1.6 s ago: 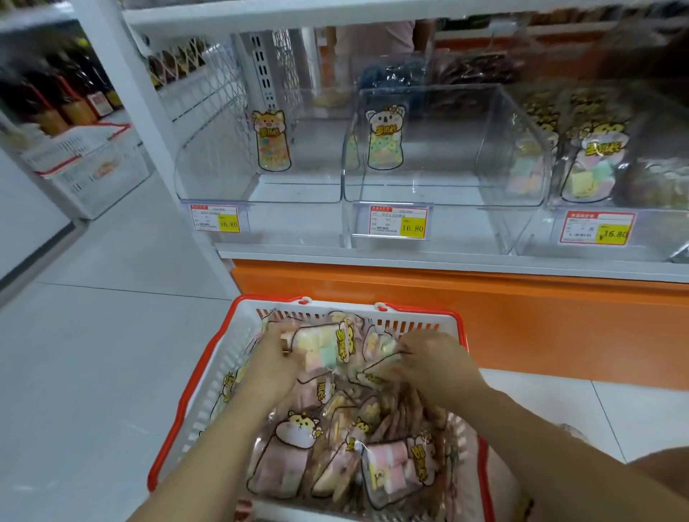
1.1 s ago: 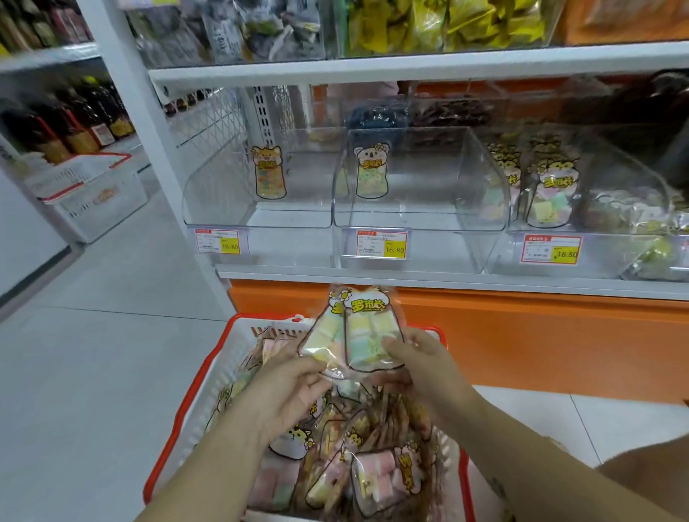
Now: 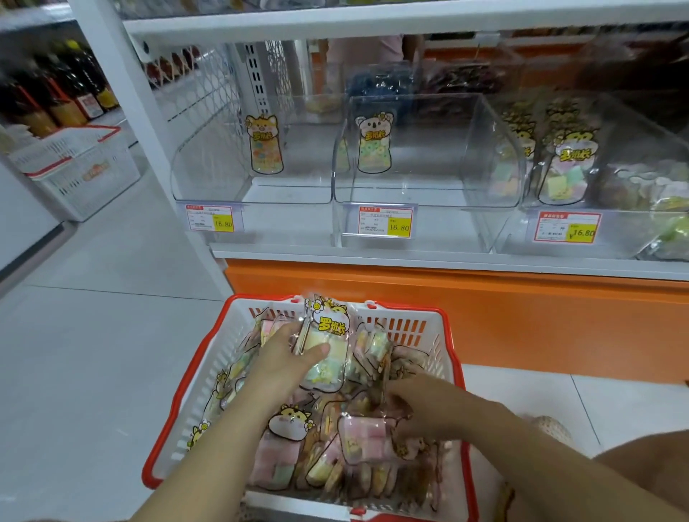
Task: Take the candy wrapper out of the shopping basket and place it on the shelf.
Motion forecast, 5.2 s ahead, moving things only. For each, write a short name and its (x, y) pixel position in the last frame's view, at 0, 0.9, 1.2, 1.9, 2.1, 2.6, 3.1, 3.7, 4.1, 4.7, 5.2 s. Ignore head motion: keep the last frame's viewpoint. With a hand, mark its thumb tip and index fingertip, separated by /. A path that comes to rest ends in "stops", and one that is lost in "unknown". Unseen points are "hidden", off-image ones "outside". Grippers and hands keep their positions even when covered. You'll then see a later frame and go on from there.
pink marshmallow packet: (371, 439) (520, 304) (602, 195) (602, 171) (592, 181) (583, 181) (582, 180) (589, 178) stops
left hand: (329, 340)/(301, 315) (512, 296)/(486, 273) (599, 198)/(556, 173) (608, 194)/(557, 172) (582, 210)/(548, 188) (578, 216)/(519, 187) (581, 204)/(524, 183) (582, 186)/(581, 160) (347, 337)/(357, 329) (296, 423)/(311, 406) (338, 382)/(337, 359)
right hand: (397, 438)/(400, 420) (512, 245)/(534, 196) (587, 219)/(586, 186) (625, 187)/(654, 141) (618, 188)/(638, 145) (619, 187)/(629, 152) (616, 187)/(623, 159) (596, 215)/(588, 194) (430, 378)/(420, 362) (453, 423)/(447, 436) (404, 387)/(399, 392)

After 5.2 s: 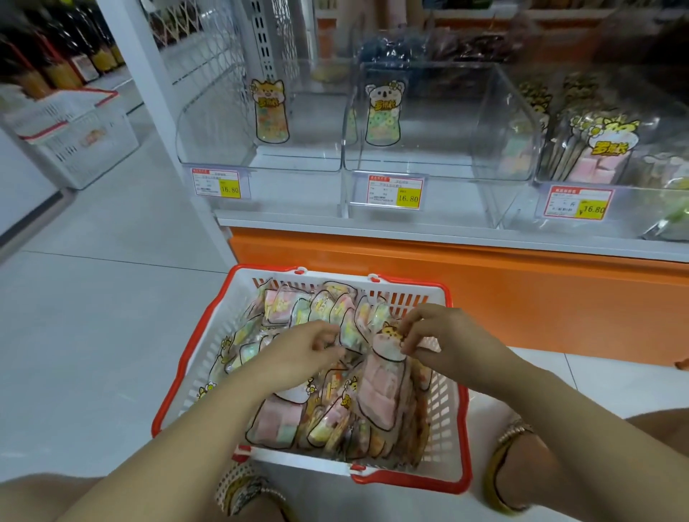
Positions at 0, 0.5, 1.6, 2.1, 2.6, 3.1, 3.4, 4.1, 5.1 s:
pink marshmallow packet: (382, 379) (310, 345) (226, 320) (255, 309) (278, 306) (288, 292) (278, 278) (259, 275) hidden
pink and green marshmallow packet: hidden hidden (310, 327) (371, 330) (382, 301) (347, 315) (307, 301) (284, 292) (321, 303)
left hand: (342, 349)/(342, 328) (307, 326)/(309, 306) (215, 308)/(226, 293) (239, 303)/(252, 284) (269, 298)/(282, 279) (281, 289)/(292, 276) (299, 284)/(304, 286) (283, 285)/(276, 284) (309, 291)/(324, 291)
right hand: (407, 354)/(402, 359) (345, 313)/(338, 313) (321, 324)/(314, 327) (386, 307)/(373, 314) (401, 277)/(383, 281) (365, 275)/(338, 273) (324, 258)/(304, 253) (388, 328)/(377, 323) (381, 302)/(388, 281)

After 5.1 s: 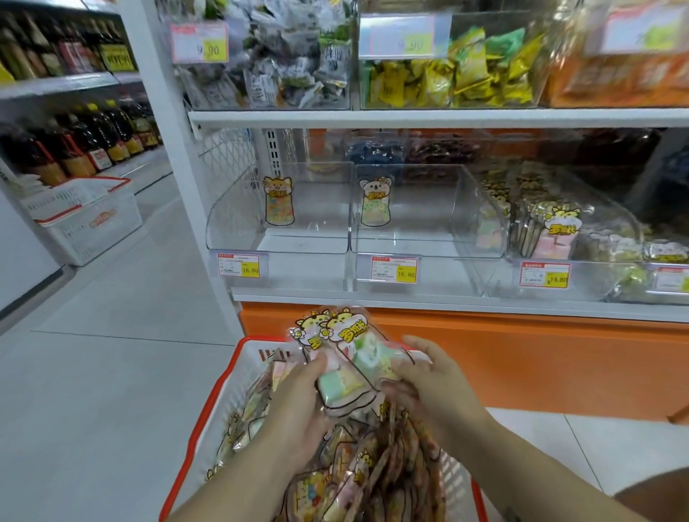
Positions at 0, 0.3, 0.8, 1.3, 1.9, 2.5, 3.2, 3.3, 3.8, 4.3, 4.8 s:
pink marshmallow packet: (558, 232) (558, 232) (558, 232) (558, 232) (558, 232) (558, 232) (544, 245) (537, 242) (542, 242) (546, 237) (547, 239)
green marshmallow packet: (371, 350) (363, 359) (394, 338) (566, 245) (520, 229) (510, 259) (498, 237) (497, 237) (496, 234) (500, 245) (498, 250)
left hand: (325, 360)/(338, 360) (320, 344)/(338, 350) (400, 352)/(385, 321) (572, 252)/(539, 207) (530, 232)/(499, 168) (517, 233)/(527, 209) (498, 264)/(501, 267) (495, 265)/(499, 267) (494, 264)/(491, 266) (492, 231)/(506, 201) (494, 255)/(496, 203)
right hand: (392, 368)/(396, 348) (357, 378)/(377, 364) (418, 343)/(429, 296) (585, 243)/(604, 207) (538, 228)/(543, 210) (522, 244)/(523, 237) (552, 256)/(554, 258) (555, 252)/(547, 250) (549, 258)/(543, 251) (538, 250)/(528, 241) (531, 256)/(520, 247)

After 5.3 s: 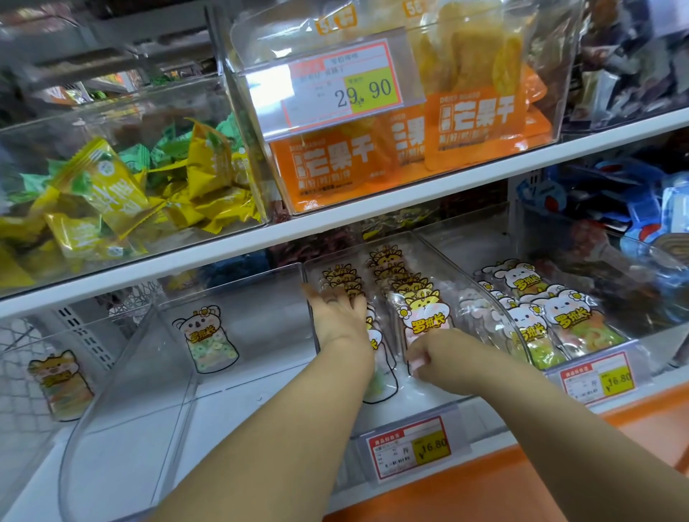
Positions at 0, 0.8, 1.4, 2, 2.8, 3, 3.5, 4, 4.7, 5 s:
pink marshmallow packet: (426, 329) (427, 328) (427, 329) (419, 343) stops
green marshmallow packet: (378, 361) (362, 347) (359, 339) (354, 353) stops
left hand: (360, 352)/(345, 297) (374, 406)/(382, 388) (374, 384)/(394, 375) outside outside outside outside outside outside outside
right hand: (416, 370)/(403, 359) (422, 362)/(414, 363) (422, 368)/(415, 351) outside outside outside outside outside outside outside

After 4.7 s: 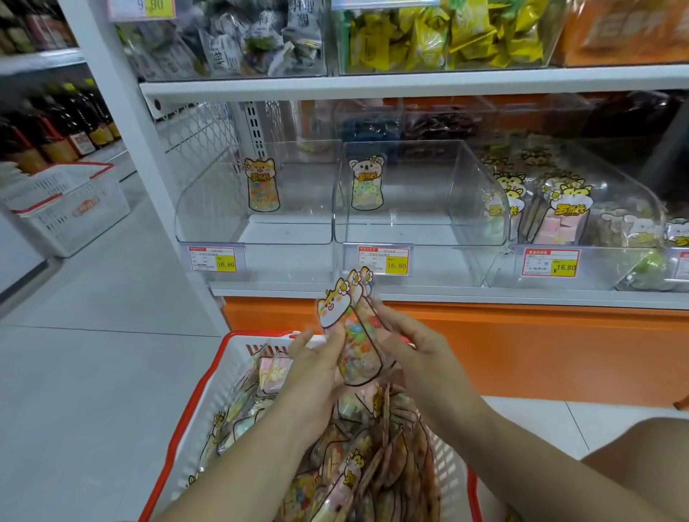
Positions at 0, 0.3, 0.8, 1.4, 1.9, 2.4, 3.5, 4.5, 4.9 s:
bunch of colorful jelly bean packets: (355, 329) (340, 317) (366, 328) (348, 311) (308, 276) (248, 242) (274, 189) (268, 191) (267, 191)
left hand: (344, 326)/(340, 324) (301, 307)/(355, 305) (336, 313)/(376, 319) (328, 292)/(328, 296) (318, 295)/(304, 273) (243, 267)/(241, 223) (233, 224)/(235, 230) (229, 220)/(236, 231) (228, 220)/(235, 232)
right hand: (374, 332)/(363, 300) (341, 371)/(326, 334) (366, 340)/(382, 308) (358, 319)/(355, 309) (303, 284)/(303, 271) (241, 259)/(247, 238) (272, 200)/(287, 190) (260, 202)/(296, 195) (259, 200)/(293, 195)

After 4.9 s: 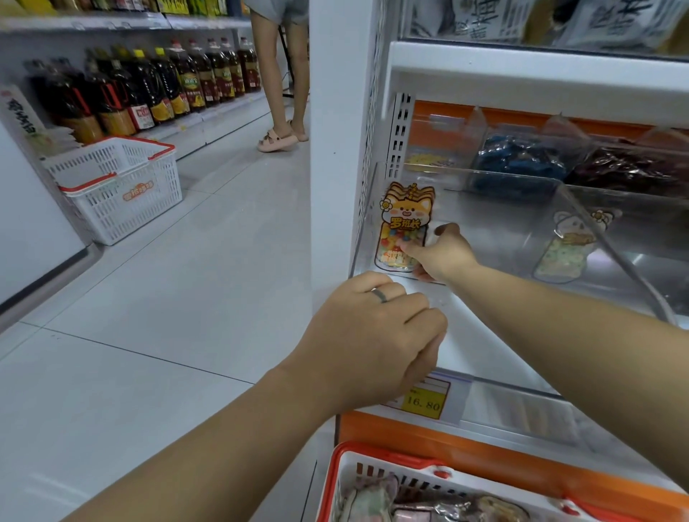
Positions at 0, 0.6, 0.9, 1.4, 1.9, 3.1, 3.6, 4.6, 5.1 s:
left hand: (432, 316)/(421, 326) (433, 337)/(430, 326) outside/(492, 484) outside outside outside outside outside outside
right hand: (395, 243)/(435, 239) (439, 282)/(465, 233) outside/(526, 471) outside outside outside outside outside unknown

